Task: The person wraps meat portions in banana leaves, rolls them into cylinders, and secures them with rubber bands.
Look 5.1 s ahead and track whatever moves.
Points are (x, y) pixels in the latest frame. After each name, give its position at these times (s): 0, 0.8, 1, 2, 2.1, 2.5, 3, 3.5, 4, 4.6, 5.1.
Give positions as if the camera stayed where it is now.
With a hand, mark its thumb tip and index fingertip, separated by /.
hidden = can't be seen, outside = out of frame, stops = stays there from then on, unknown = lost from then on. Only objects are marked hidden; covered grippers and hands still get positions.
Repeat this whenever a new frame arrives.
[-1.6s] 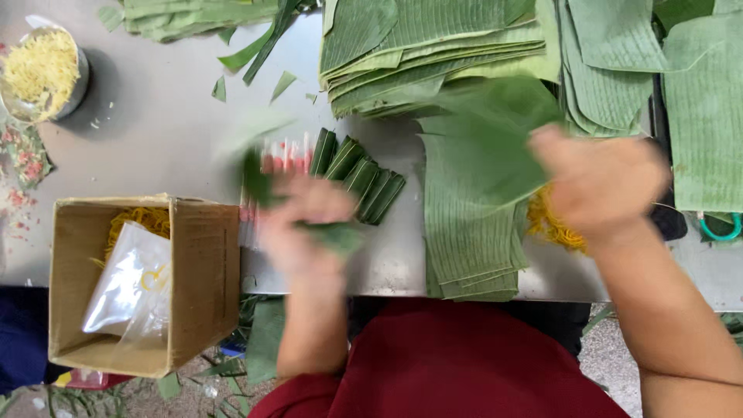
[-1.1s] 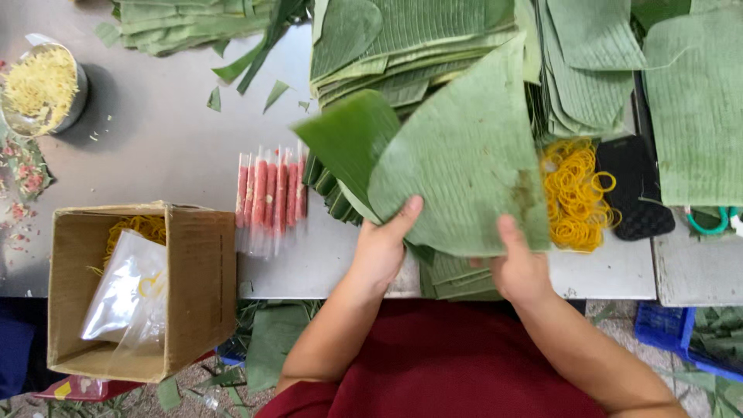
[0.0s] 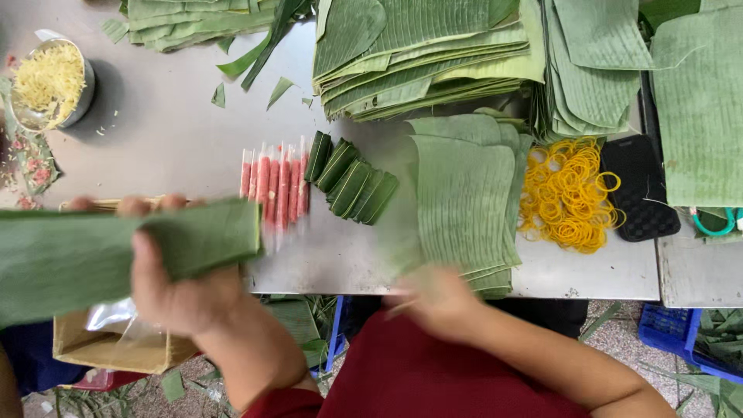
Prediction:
banana leaf wrapper: (128, 250) (443, 287) (443, 284) (461, 206) (461, 206) (462, 207) (459, 201) (461, 187) (457, 233) (460, 221) (465, 211)
plastic-wrapped pink meat stick: hidden hidden hidden (425, 234) (442, 225) (459, 223) hidden hidden hidden hidden hidden
left hand: (155, 243)/(131, 212) (450, 272)/(456, 263) (444, 292)/(439, 288) (420, 236)/(423, 218) (423, 220)/(438, 214) (440, 221)/(429, 224) (454, 210)/(452, 202) (456, 201)/(453, 187) (450, 274)/(458, 258) (455, 241)/(452, 222) (455, 217)/(456, 199)
right hand: (419, 277)/(423, 274) (445, 274)/(457, 252) (440, 256)/(463, 257) (469, 241)/(456, 233) (478, 235)/(476, 243) (482, 227)/(494, 227) (472, 217)/(471, 203) (471, 205)/(468, 190) (470, 247)/(464, 229) (471, 242)/(467, 220) (467, 221)/(465, 201)

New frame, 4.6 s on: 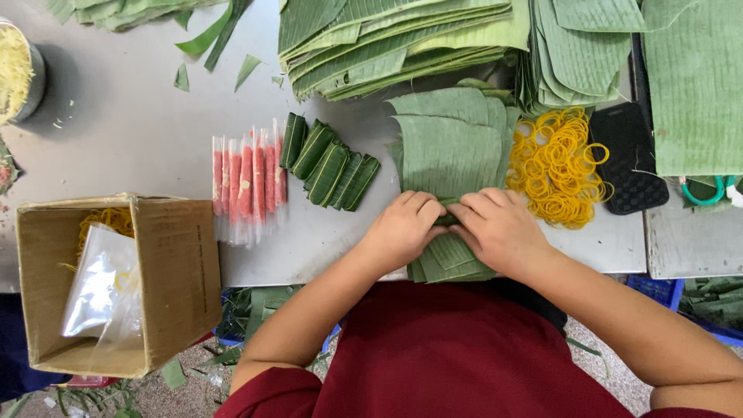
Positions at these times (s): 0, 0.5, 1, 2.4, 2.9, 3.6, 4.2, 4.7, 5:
banana leaf wrapper: (446, 212) (451, 202) (442, 172) (375, 186) (434, 236) (454, 278) (461, 262) (485, 270) (476, 256)
left hand: (443, 232)/(439, 213) (441, 208)/(441, 189) (438, 186)/(439, 160) (364, 181)/(379, 166) (426, 237)/(434, 189) (444, 276)/(464, 214) (450, 299)/(452, 225) (477, 292)/(480, 229) (482, 294)/(463, 215)
right hand: (458, 233)/(453, 210) (454, 211)/(451, 190) (459, 183)/(454, 160) (672, 156)/(660, 150) (441, 279)/(443, 230) (439, 291)/(430, 262) (471, 231)/(464, 209) (492, 233)/(480, 232) (550, 167)/(561, 161)

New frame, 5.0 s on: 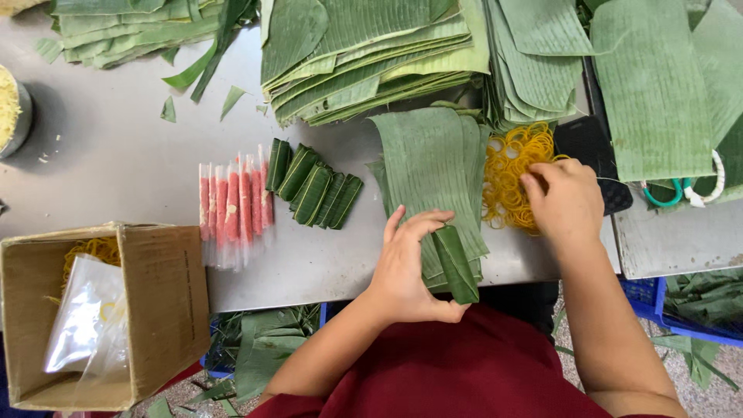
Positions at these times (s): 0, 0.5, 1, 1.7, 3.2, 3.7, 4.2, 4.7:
banana leaf wrapper: (455, 265) (451, 262) (408, 246) (382, 271) (352, 200) hidden hidden hidden
yellow rubber band: hidden (471, 221) (413, 249) (427, 231) hidden hidden hidden hidden
bunch of leaf-wrapped rolls: (313, 186) (313, 186) (313, 186) (313, 186) (322, 192) (314, 215) (321, 222) (343, 233)
left hand: (464, 301)/(441, 226) (451, 309)/(440, 222) (417, 284)/(392, 213) (417, 278)/(347, 246) (328, 180)/(278, 134) (360, 258)/(254, 191) (362, 258)/(267, 199) (372, 269)/(312, 211)
right hand: (521, 176)/(530, 170) (482, 227)/(480, 219) (439, 277)/(440, 282) (451, 235)/(420, 202) (348, 207)/(352, 186) (348, 261)/(333, 168) (357, 268)/(319, 163) (377, 263)/(323, 199)

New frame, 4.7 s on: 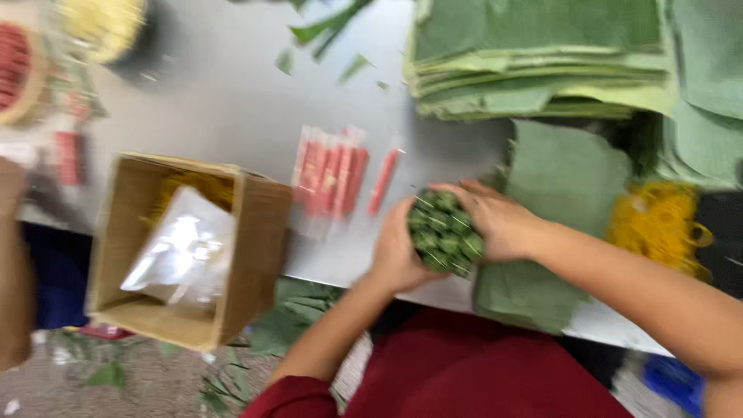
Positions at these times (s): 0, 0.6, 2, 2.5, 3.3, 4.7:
bunch of leaf-wrapped rolls: (445, 231) (347, 307) (357, 300) (366, 306) (362, 300) (357, 284)
yellow rubber band: hidden hidden hidden (340, 300) (355, 294) (365, 304)
left hand: (452, 273)/(414, 198) (381, 317)/(309, 293) (390, 308)/(312, 293) (397, 304)/(312, 292) (395, 294)/(327, 287) (403, 288)/(325, 286)
right hand: (461, 269)/(429, 190) (388, 306)/(315, 265) (644, 191)/(647, 191) (311, 287)/(305, 280) (324, 267)/(320, 263) (408, 270)/(387, 255)

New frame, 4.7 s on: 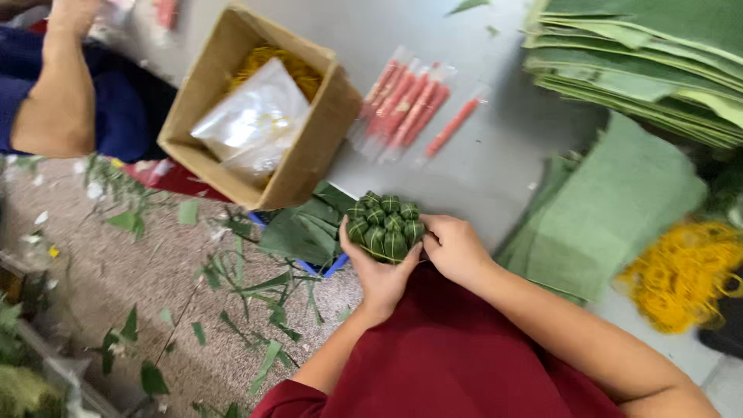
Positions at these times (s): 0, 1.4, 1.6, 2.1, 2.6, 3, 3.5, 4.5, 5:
bunch of leaf-wrapped rolls: (384, 226) (497, 193) (488, 189) (630, 197) outside outside stops
yellow rubber band: (381, 252) hidden hidden (687, 170) outside outside outside hidden hidden
small rounded banana leaf piece: (613, 9) (613, 9) (613, 9) (613, 9) (613, 9) (613, 9) outside hidden hidden
large dark banana leaf sheet: (723, 24) (723, 24) (723, 24) (723, 24) (723, 24) (723, 24) (695, 14) (621, 157) (651, 210)
left hand: (424, 249)/(353, 218) (517, 212)/(516, 156) (509, 201)/(503, 152) (498, 200)/(494, 149) (494, 194)/(501, 179) (591, 9)/outside outside (574, 182)/(582, 181) (629, 219)/(635, 208)
right hand: (434, 237)/(420, 216) (519, 210)/(559, 140) (508, 202)/(544, 141) (720, 191)/outside outside outside (683, 69)/(679, 52) (622, 242)/(609, 245) (623, 274)/(628, 258)

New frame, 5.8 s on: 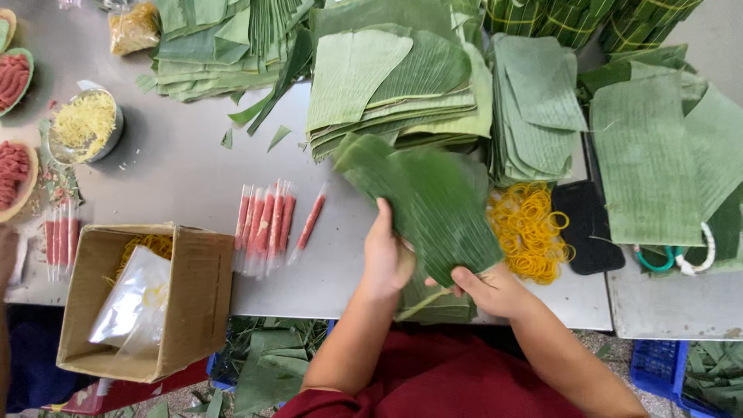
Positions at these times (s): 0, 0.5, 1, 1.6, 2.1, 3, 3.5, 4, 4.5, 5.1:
large dark banana leaf sheet: (430, 207) (388, 211) (316, 218) (325, 218) (420, 299) (443, 292) (436, 254) (428, 263) (433, 260) (436, 257)
torn banana leaf strip: hidden hidden (414, 213) (566, 255) hidden hidden hidden hidden hidden hidden
plastic-wrapped pink meat stick: (310, 221) (310, 221) (310, 221) (310, 221) (310, 221) (310, 221) (310, 221) (395, 265) (433, 270) (435, 266)
left hand: (387, 206)/(414, 196) (406, 238)/(414, 226) (333, 230)/(351, 214) (337, 227)/(345, 210) (418, 336)/(424, 302) (433, 311)/(435, 282) (410, 310)/(411, 303) (388, 270)/(389, 245) (402, 260)/(408, 270) (425, 283)/(427, 265)
right hand: (451, 265)/(439, 267) (451, 257)/(438, 249) (447, 265)/(450, 252) (524, 250)/(554, 236) (412, 293)/(410, 263) (470, 289)/(467, 278) (428, 284)/(416, 268) (421, 290)/(419, 265) (457, 276)/(460, 289) (442, 284)/(440, 267)

